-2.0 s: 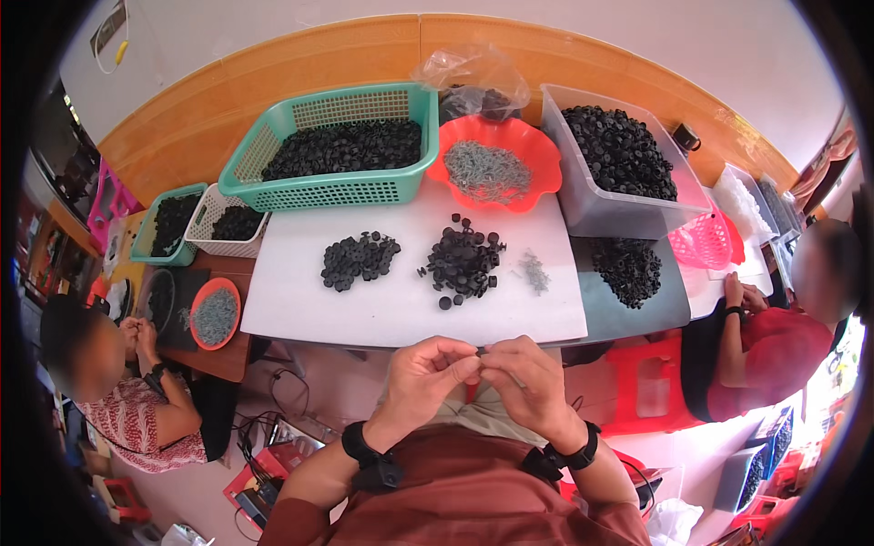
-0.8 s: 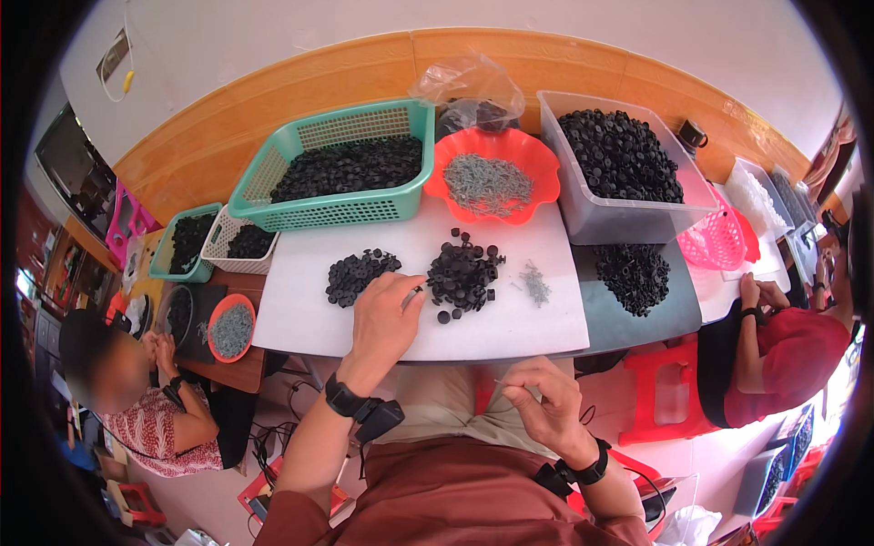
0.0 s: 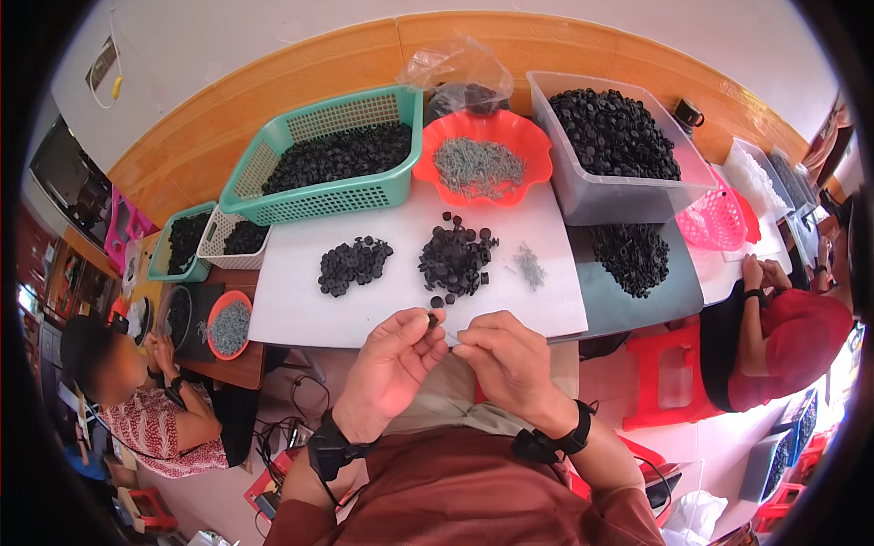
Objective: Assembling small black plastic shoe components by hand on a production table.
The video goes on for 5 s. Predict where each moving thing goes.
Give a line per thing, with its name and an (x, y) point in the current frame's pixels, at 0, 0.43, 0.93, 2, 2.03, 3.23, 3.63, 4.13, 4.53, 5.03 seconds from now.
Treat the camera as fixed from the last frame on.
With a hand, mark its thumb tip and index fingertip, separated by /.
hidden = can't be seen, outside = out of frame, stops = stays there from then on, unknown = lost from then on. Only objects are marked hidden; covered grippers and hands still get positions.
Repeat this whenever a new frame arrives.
small black plastic disc: (432, 321) (450, 332) (461, 337) (477, 344) (477, 344) (481, 342) (499, 337) (502, 335) (499, 336) (488, 339)
small gray pin: (453, 344) (454, 339) hidden (480, 339) (480, 339) (478, 334) (493, 333) (494, 333) (492, 332) (481, 335)
round black plastic cap: (437, 302) (437, 302) (437, 302) (437, 302) (437, 302) (437, 302) (436, 303) (435, 304) (428, 314) (438, 322)
left hand: (415, 322)/(420, 314) (430, 334)/(439, 328) (444, 341)/(451, 330) (456, 339)/(472, 337) (457, 339)/(473, 335) (465, 343)/(471, 328) (433, 312)/(428, 298) (436, 317)/(433, 309) (432, 324)/(429, 307) (426, 324)/(431, 312)
right hand: (458, 348)/(463, 338) (459, 349)/(462, 338) (466, 348)/(468, 337) (473, 359)/(475, 327) (474, 359)/(475, 327) (477, 348)/(486, 330) (493, 342)/(503, 324) (494, 343)/(504, 325) (492, 343)/(503, 324) (484, 345)/(492, 329)

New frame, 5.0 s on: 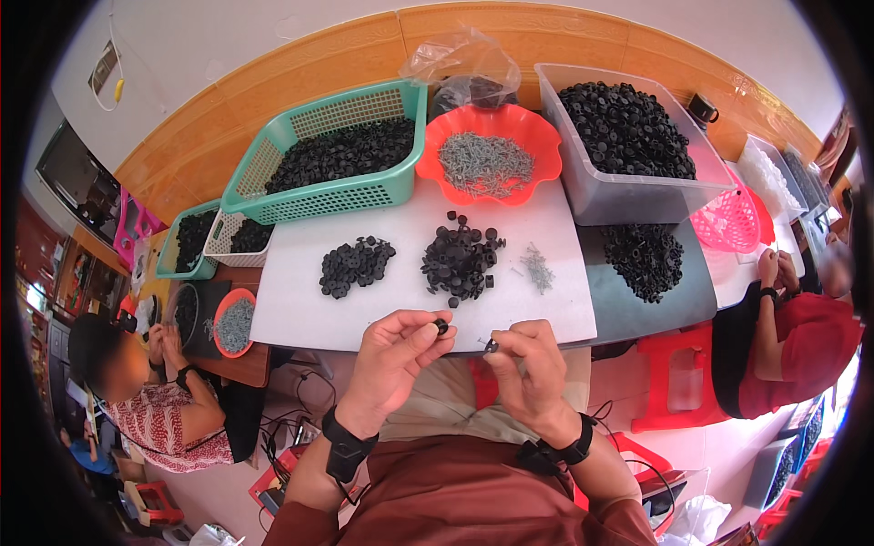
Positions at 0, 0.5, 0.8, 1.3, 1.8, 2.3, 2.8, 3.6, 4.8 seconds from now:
small black plastic disc: (492, 345) (469, 345) (462, 344) (461, 348) hidden hidden hidden hidden hidden
small gray pin: (485, 341) (462, 347) hidden hidden hidden hidden hidden hidden hidden
round black plastic cap: (441, 326) (439, 331) (446, 335) (456, 344) (468, 349) (470, 350) (477, 353) (482, 354) hidden
left hand: (428, 328)/(434, 316) (423, 331)/(430, 318) (429, 337)/(436, 322) (441, 347)/(447, 332) (452, 353)/(458, 341) (456, 355)/(461, 345) (464, 361)/(470, 348) (470, 361)/(473, 347) (433, 322)/(428, 309)
right hand: (488, 351)/(496, 335) (466, 354)/(472, 333) (459, 353)/(466, 333) (460, 357)/(467, 337) (467, 363)/(479, 343) (470, 363)/(480, 344) (477, 363)/(485, 344) (479, 366)/(485, 344) (500, 309)/(498, 295)

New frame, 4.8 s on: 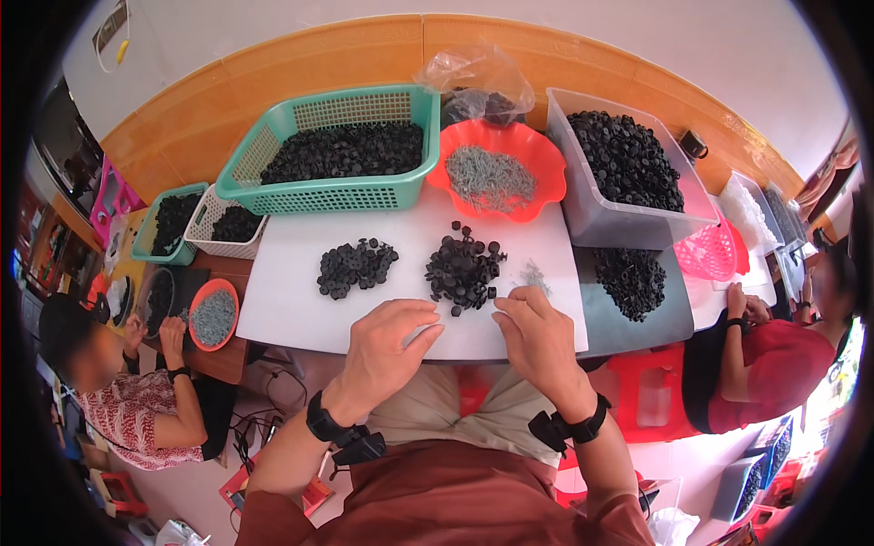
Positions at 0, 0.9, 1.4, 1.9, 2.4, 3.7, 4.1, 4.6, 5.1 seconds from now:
small black plastic disc: hidden hidden hidden hidden (487, 310) (467, 354) (464, 347) (465, 345) (474, 352)
left hand: (435, 330)/(432, 316) (443, 340)/(440, 327) (445, 342)/(442, 329) (446, 342)/(443, 330) (446, 342)/(443, 332) (452, 350)/(465, 339) (456, 352)/(462, 339) (460, 353)/(463, 339) (462, 358)/(470, 341)
right hand: (500, 321)/(500, 307) (482, 316)/(479, 304) (480, 315)/(479, 302) (483, 316)/(482, 303) (489, 321)/(489, 308) (465, 360)/(467, 346) (528, 299)/(528, 286) (525, 290)/(518, 278) (484, 351)/(478, 343)

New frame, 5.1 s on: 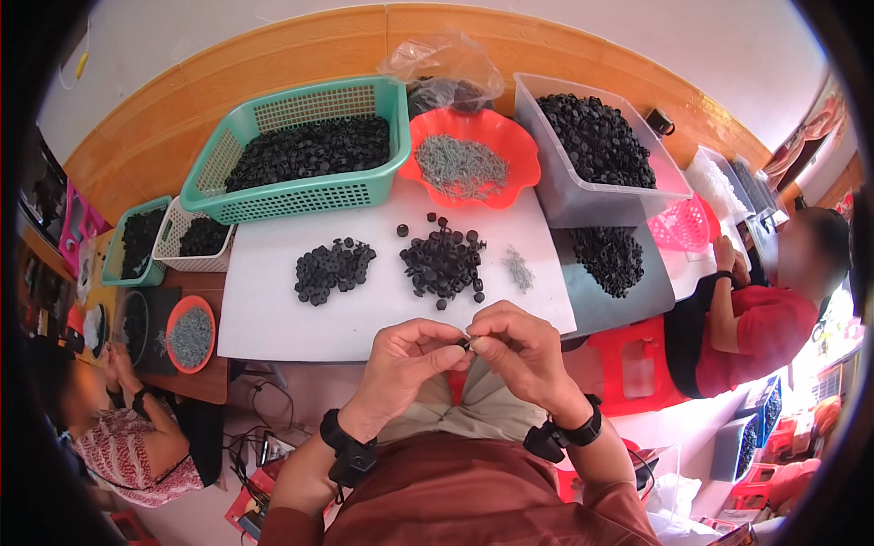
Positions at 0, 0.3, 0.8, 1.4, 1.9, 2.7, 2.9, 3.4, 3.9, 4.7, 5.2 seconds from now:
small black plastic disc: (464, 344) (468, 350) (479, 353) (482, 352) (481, 345) (489, 344) (500, 339) (515, 337) (527, 340) stops
small gray pin: (472, 337) (476, 344) (482, 351) (485, 349) (479, 337) (483, 339) (494, 337) (510, 335) hidden hidden hidden
round black plastic cap: hidden hidden hidden hidden hidden hidden hidden hidden hidden (481, 286) (478, 305)
left hand: (454, 352)/(459, 334) (460, 358)/(464, 340) (463, 357)/(470, 344) (464, 349)/(471, 341) (462, 342)/(473, 328) (472, 346)/(472, 330) (446, 326)/(440, 309) (460, 313)/(462, 296) (458, 297)/(476, 282) (466, 298)/(477, 286) (474, 317)/(477, 302)
right hand: (476, 343)/(468, 335) (478, 349)/(473, 340) (478, 371)/(478, 341) (474, 366)/(475, 334) (480, 356)/(487, 336) (486, 348)/(496, 330) (493, 345)/(504, 327) (508, 344)/(518, 326) (521, 348)/(530, 332) (527, 349)/(537, 333) (528, 348)/(536, 331)

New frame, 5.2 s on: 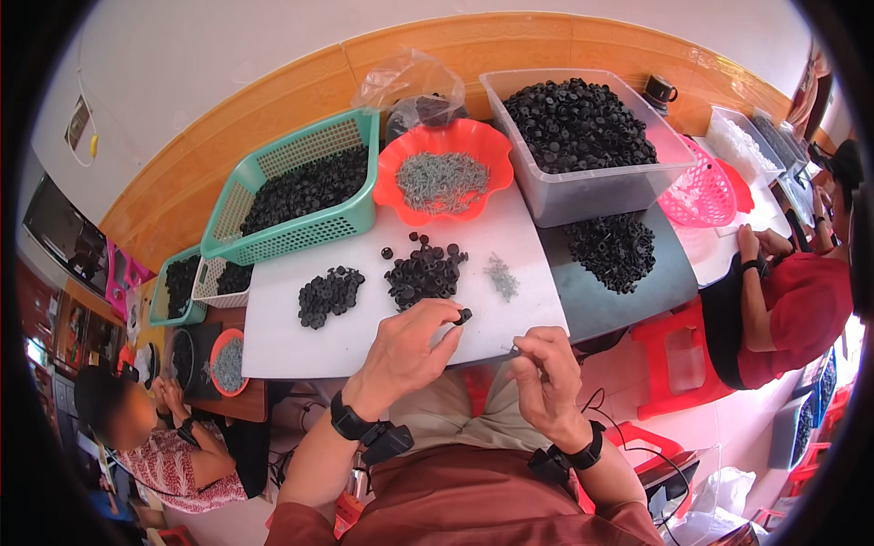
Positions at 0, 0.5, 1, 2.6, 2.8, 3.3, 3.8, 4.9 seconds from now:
small black plastic disc: (515, 351) (504, 350) (494, 349) (463, 356) (465, 356) hidden hidden hidden
round black plastic cap: (459, 318) (453, 331) (450, 342) (455, 352) (457, 354) (464, 357) (470, 361) (479, 369)
left hand: (456, 330)/(456, 316) (453, 345)/(456, 322) (451, 353)/(454, 329) (436, 358)/(452, 337) (439, 360)/(455, 337) (447, 362)/(458, 344) (453, 366)/(466, 346) (468, 373)/(479, 358)
right hand: (510, 359)/(517, 341) (502, 357)/(505, 339) (490, 358)/(493, 339) (463, 366)/(465, 344) (464, 366)/(466, 344) (472, 368)/(468, 348) (476, 371)/(476, 350) (481, 377)/(481, 360)

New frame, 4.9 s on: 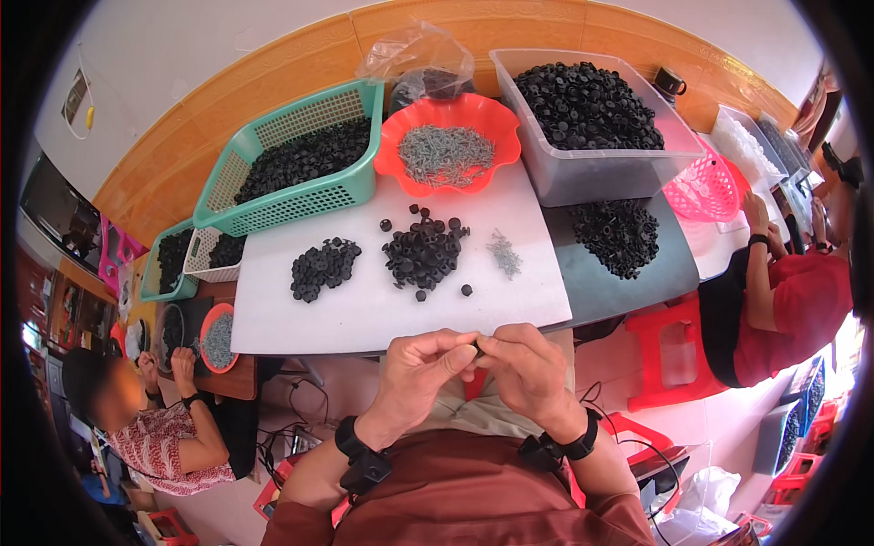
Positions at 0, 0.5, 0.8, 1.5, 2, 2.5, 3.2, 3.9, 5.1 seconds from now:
round black plastic cap: (478, 348) (476, 348) (451, 337) (417, 329) (352, 240) hidden hidden hidden hidden
small round black plastic piece: (466, 289) (466, 289) (466, 289) (472, 295) (473, 302) (478, 301) (467, 345) (464, 344) (456, 329)
left hand: (467, 352)/(478, 337) (466, 353)/(475, 341) (444, 343)/(452, 326) (411, 337)/(415, 321) (351, 248)/(348, 234) (370, 248)/(363, 232) (456, 350)/(461, 337) (462, 356)/(464, 342) (460, 343)/(457, 317)
right hand: (479, 357)/(481, 338) (477, 359)/(481, 341) (484, 330)/(486, 313) (476, 301)/(479, 293) (477, 306)/(482, 298) (483, 310)/(484, 300) (483, 341)/(485, 329) (514, 233)/(507, 224) (497, 305)/(483, 291)

